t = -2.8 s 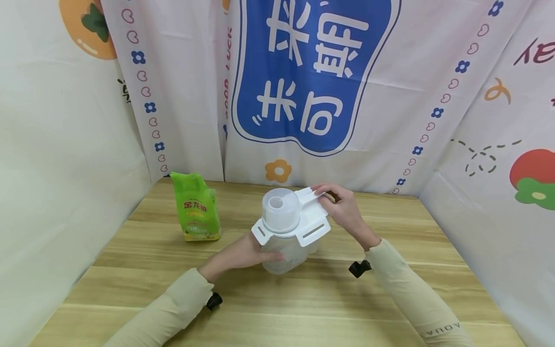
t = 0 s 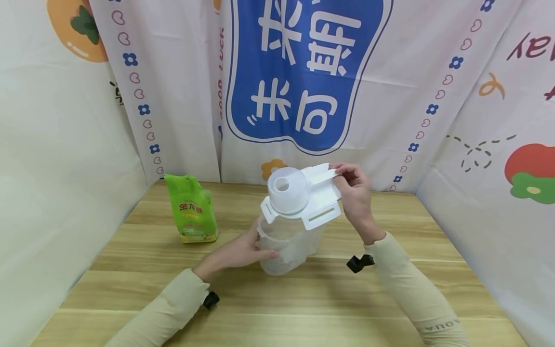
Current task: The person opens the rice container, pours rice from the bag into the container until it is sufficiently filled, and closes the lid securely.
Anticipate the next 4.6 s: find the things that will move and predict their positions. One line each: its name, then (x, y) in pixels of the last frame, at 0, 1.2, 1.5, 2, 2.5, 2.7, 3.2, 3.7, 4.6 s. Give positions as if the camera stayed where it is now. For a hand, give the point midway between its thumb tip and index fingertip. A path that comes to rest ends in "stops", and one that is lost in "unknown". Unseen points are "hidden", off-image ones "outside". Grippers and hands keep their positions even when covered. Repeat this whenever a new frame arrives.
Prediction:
white container lid with measuring cup: (301, 196) (356, 190) (358, 195) (367, 204) (370, 211) (371, 213) (375, 219) stops
right hand: (328, 174) (380, 182) (384, 189) (389, 198) (392, 205) (394, 207) (395, 214) (395, 221) (391, 204)

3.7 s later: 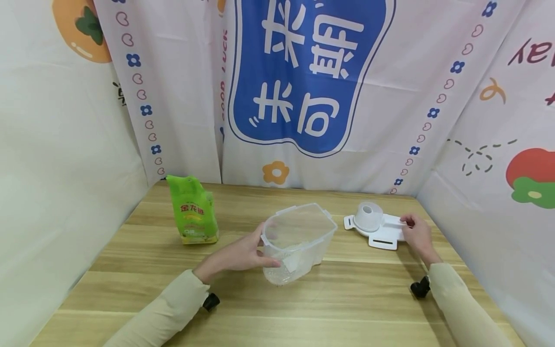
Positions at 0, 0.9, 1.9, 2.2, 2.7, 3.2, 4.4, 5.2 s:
left hand: (271, 240) (269, 239) (243, 221) (228, 225) (203, 227) (174, 216) (189, 210) (195, 228)
right hand: (396, 223) (392, 207) (343, 217) (329, 228) (317, 232) (315, 231) (306, 227) (306, 231)

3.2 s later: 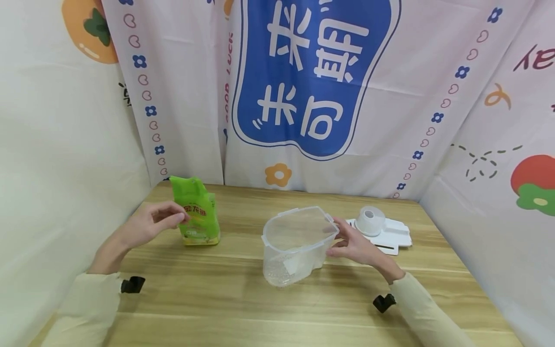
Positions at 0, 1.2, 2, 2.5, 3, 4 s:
green rice bag: (197, 212) (197, 212) (198, 211) (196, 211) (198, 208) (195, 187)
left hand: (177, 217) (192, 211) (197, 228) (196, 229) (198, 227) (195, 207)
right hand: (318, 234) (308, 229) (308, 234) stops

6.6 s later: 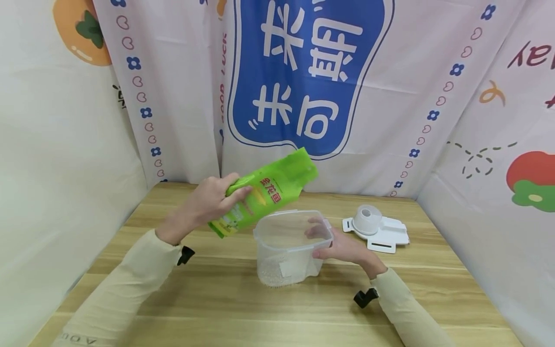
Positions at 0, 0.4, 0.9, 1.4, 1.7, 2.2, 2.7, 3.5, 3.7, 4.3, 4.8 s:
green rice bag: (264, 193) (271, 199) (275, 205) (275, 210) (276, 211) (276, 213) stops
left hand: (238, 194) (245, 195) (253, 200) (255, 203) (260, 203) stops

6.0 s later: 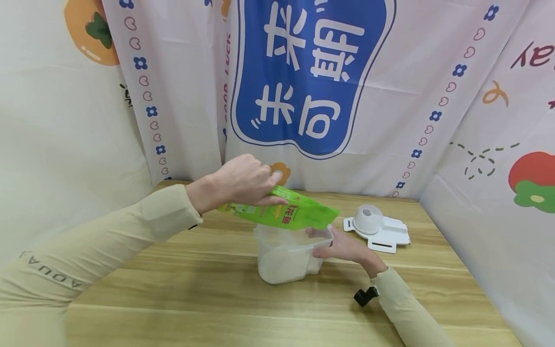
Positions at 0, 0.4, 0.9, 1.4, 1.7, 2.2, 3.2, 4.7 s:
green rice bag: (278, 209) (279, 211) (279, 211) (279, 212) (279, 213) (279, 214) (282, 215) (259, 191)
left hand: (266, 195) (269, 197) (269, 198) (270, 198) (272, 198) (274, 201) (278, 201) (247, 179)

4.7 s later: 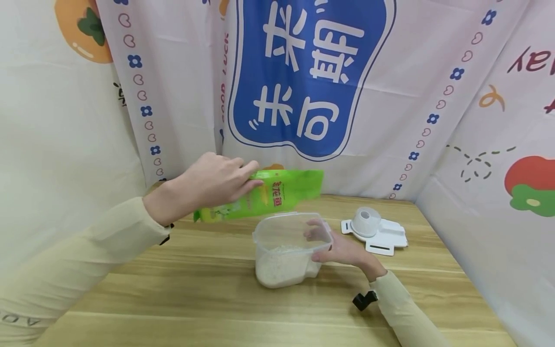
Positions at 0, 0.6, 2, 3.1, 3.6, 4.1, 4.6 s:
green rice bag: (258, 195) (239, 182) (214, 207) (193, 229) (191, 236) stops
left hand: (246, 182) (216, 171) (198, 197) (179, 215) (175, 224) (175, 220) (190, 216)

